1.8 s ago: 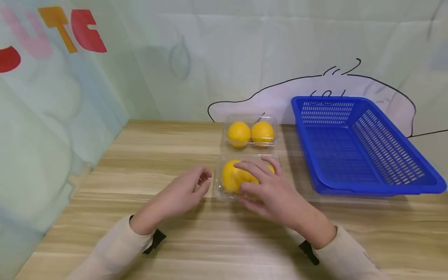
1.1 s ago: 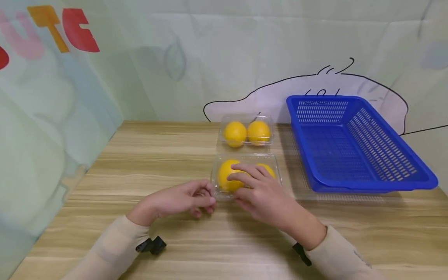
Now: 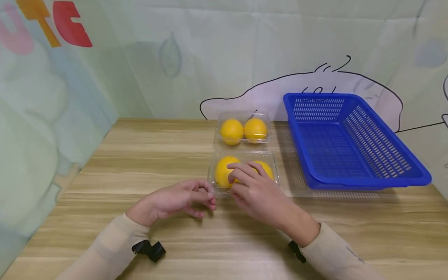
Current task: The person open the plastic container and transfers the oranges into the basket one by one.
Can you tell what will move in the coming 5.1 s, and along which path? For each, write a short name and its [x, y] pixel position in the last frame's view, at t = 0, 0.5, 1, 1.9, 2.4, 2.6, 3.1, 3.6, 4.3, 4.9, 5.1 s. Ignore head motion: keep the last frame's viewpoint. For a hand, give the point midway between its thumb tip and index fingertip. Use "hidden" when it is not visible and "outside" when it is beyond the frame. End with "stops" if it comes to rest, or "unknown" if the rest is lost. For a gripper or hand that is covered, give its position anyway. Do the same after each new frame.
left hand: [206, 197] [206, 195] [207, 197] [217, 177] [232, 183] [236, 182] [249, 185] [247, 182] stops
right hand: [224, 191] [224, 191] [225, 193] [229, 195] [243, 188] [245, 184] [263, 177] [266, 188] stops

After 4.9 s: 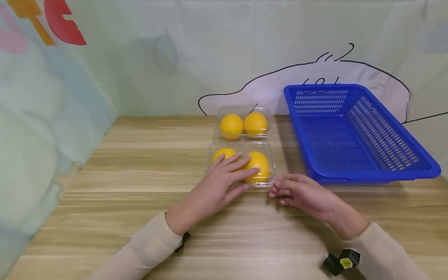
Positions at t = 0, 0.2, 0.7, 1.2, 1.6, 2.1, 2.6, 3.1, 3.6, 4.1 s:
clear plastic clamshell container: [242, 166] [241, 166] [242, 166] [242, 161] [241, 157] stops
left hand: [246, 179] [245, 179] [244, 178] [225, 146] [203, 131] [208, 141] [205, 160] [209, 173] [205, 180] [210, 192]
right hand: [264, 185] [264, 184] [264, 184] [264, 185] [263, 185] [264, 185] [266, 171] [238, 167] [217, 163] [212, 160]

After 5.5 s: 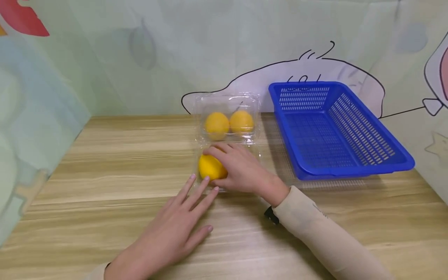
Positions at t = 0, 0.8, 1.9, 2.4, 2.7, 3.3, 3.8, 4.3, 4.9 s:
orange: [213, 166] [213, 162] [255, 141] [286, 138] [301, 135] [315, 146] [314, 152] [313, 155] [312, 155]
right hand: [199, 167] [199, 164] [240, 142] [272, 138] [287, 135] [298, 146] [297, 150] [296, 152] [294, 153]

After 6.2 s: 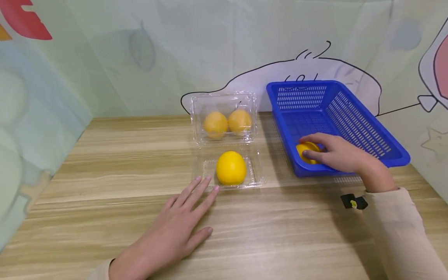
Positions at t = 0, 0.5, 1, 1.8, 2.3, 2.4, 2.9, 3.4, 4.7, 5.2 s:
orange: [231, 168] [231, 168] [231, 168] [227, 167] [229, 166] [229, 166] [227, 161] [235, 141] [301, 117] [299, 123]
right hand: [290, 147] [280, 126] [235, 140] [206, 167] [209, 164] [211, 165] [211, 159] [222, 139] [288, 109] [286, 117]

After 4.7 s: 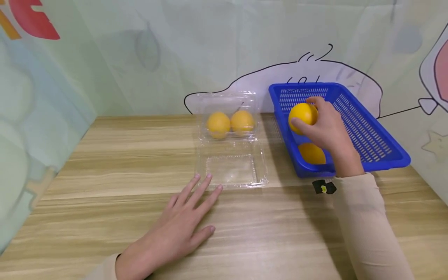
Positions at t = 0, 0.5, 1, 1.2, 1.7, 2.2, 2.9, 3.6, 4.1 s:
orange: [303, 118] [301, 124] [299, 128] [299, 128] [299, 131] [300, 131] [299, 131] [301, 132] [304, 133]
right hand: [290, 110] [288, 118] [286, 121] [286, 123] [286, 128] [285, 128] [286, 128] [262, 120] [234, 144]

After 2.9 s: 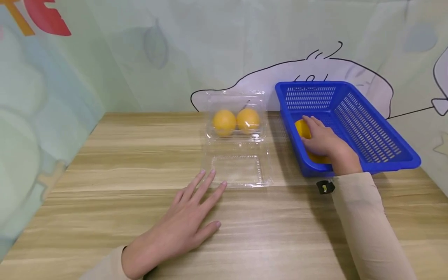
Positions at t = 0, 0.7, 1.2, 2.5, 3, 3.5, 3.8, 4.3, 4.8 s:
clear plastic clamshell container: [237, 153] [237, 153] [237, 153] [235, 160] [216, 161] [192, 158] [180, 156] [173, 148] [170, 139]
left hand: [216, 201] [217, 201] [219, 199] [210, 163] [192, 164] unknown
right hand: [292, 127] [268, 118] [240, 142] [236, 152] [218, 154] [195, 152] [183, 149] [175, 139] [171, 131]

